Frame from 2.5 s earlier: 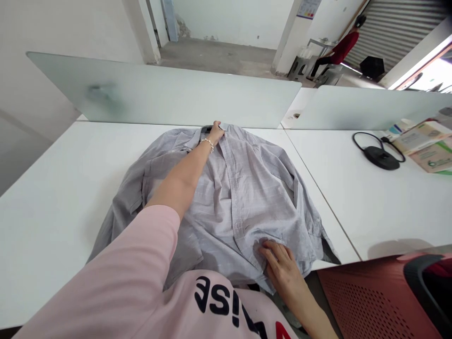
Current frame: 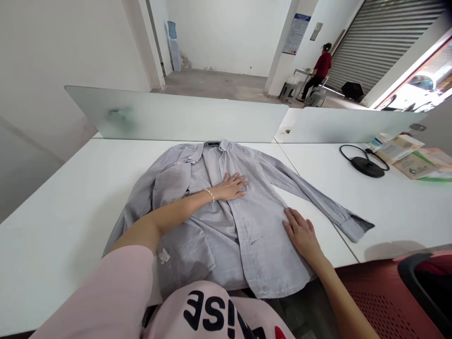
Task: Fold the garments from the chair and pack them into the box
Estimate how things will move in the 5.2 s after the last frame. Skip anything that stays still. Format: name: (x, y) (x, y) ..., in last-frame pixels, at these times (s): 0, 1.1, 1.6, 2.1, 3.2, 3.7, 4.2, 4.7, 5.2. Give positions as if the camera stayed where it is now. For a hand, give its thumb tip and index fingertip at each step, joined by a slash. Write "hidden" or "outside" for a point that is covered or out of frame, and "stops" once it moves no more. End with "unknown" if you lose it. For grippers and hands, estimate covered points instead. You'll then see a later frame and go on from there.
light gray button-up shirt: (227, 213) (231, 215) (226, 212) (225, 212) (221, 212) (237, 206) (235, 210) (233, 206) (230, 208)
left hand: (245, 192)/(248, 182) (242, 213)/(249, 201) (191, 161)/(194, 157) (196, 157)/(200, 152) unknown
right hand: (286, 222)/(285, 211) (265, 184)/(264, 177) (203, 236)/(200, 236) (146, 292)/(148, 281) (237, 244)/(245, 244) (257, 256)/(259, 257) (249, 271)/(245, 273) (239, 266)/(244, 255) (167, 323)/(157, 319)

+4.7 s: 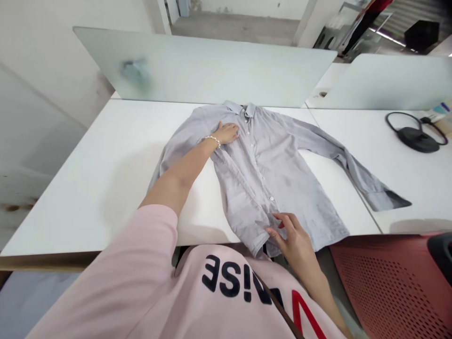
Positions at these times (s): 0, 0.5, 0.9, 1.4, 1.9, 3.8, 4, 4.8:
light gray button-up shirt: (258, 174) (256, 175) (252, 178) (253, 180) (252, 183) stops
left hand: (237, 136)/(240, 131) (239, 135)/(241, 129) (238, 135)/(240, 129) (239, 142)/(240, 132) (218, 193)/(226, 181) (231, 147)/(242, 155) (235, 150)/(239, 153) (209, 128)/(218, 123)
right hand: (266, 226)/(270, 217) (206, 259)/(198, 256) (200, 231)/(195, 224) (230, 233)/(224, 215) (279, 200)/(277, 186) (280, 123)/(278, 126) (302, 131)/(299, 131) (300, 139)/(300, 137)

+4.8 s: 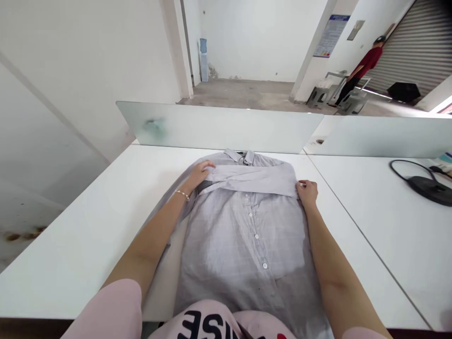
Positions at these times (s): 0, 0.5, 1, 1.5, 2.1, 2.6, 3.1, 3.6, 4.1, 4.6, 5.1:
light gray button-up shirt: (249, 234) (251, 232) (249, 233) (246, 235) (243, 250) (251, 245) (250, 242) (247, 241) (243, 243) (253, 233) (252, 229)
left hand: (208, 174)/(216, 169) (209, 175)/(211, 171) (190, 183)/(194, 176) (147, 217)/(142, 220) (158, 223)/(162, 207) (213, 210)/(215, 200) (220, 222)/(219, 201) (224, 235)/(227, 237) (184, 184)/(197, 178) (193, 152)/(192, 155) (222, 177)/(222, 168)
right hand: (298, 184)/(299, 182) (296, 181)/(297, 177) (272, 184)/(273, 177) (272, 184)/(273, 177) (232, 204)/(229, 196) (221, 238)/(219, 224) (233, 231)/(237, 238) (246, 192)/(248, 182) (229, 178)/(228, 169) unknown

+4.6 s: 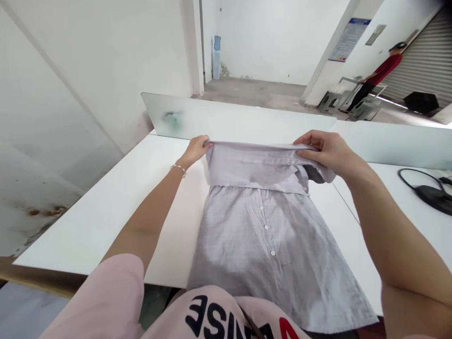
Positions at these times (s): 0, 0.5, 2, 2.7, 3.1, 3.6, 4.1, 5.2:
light gray button-up shirt: (261, 224) (259, 222) (257, 222) (256, 222) (255, 223) (253, 218) (261, 217) (261, 217)
left hand: (211, 145)/(210, 148) (234, 171)/(234, 163) (227, 174)/(224, 164) (219, 164)/(223, 161) (215, 160)/(211, 151) (216, 158)/(214, 157) (221, 128)/(224, 128) (209, 223)/(212, 213)

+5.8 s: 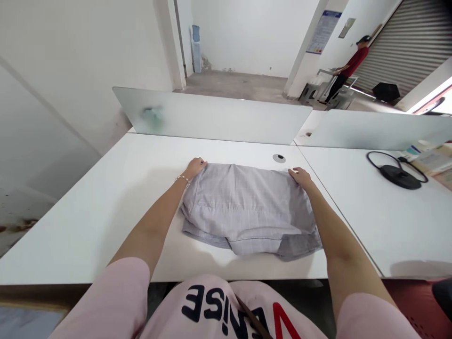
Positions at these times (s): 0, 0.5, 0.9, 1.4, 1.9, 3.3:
light gray button-up shirt: (249, 207) (249, 205) (251, 207) (252, 207) (218, 202) (108, 212)
left hand: (206, 161)/(203, 164) (194, 159)/(195, 160) (206, 184)/(209, 175) (223, 202)/(227, 195) (193, 171)/(202, 175) (54, 184)/(47, 159)
right hand: (289, 170)/(291, 171) (294, 172)/(298, 176) (307, 195)/(308, 197) (301, 195)/(300, 191) (181, 197)/(183, 189) (225, 236)/(225, 217)

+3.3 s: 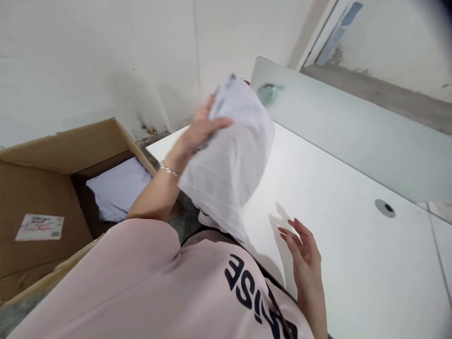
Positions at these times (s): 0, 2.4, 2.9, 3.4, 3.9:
left hand: (230, 119)/(228, 102) (285, 246)/(281, 247) (285, 244)/(281, 245) (290, 245)/(288, 248) (273, 214)/(274, 209)

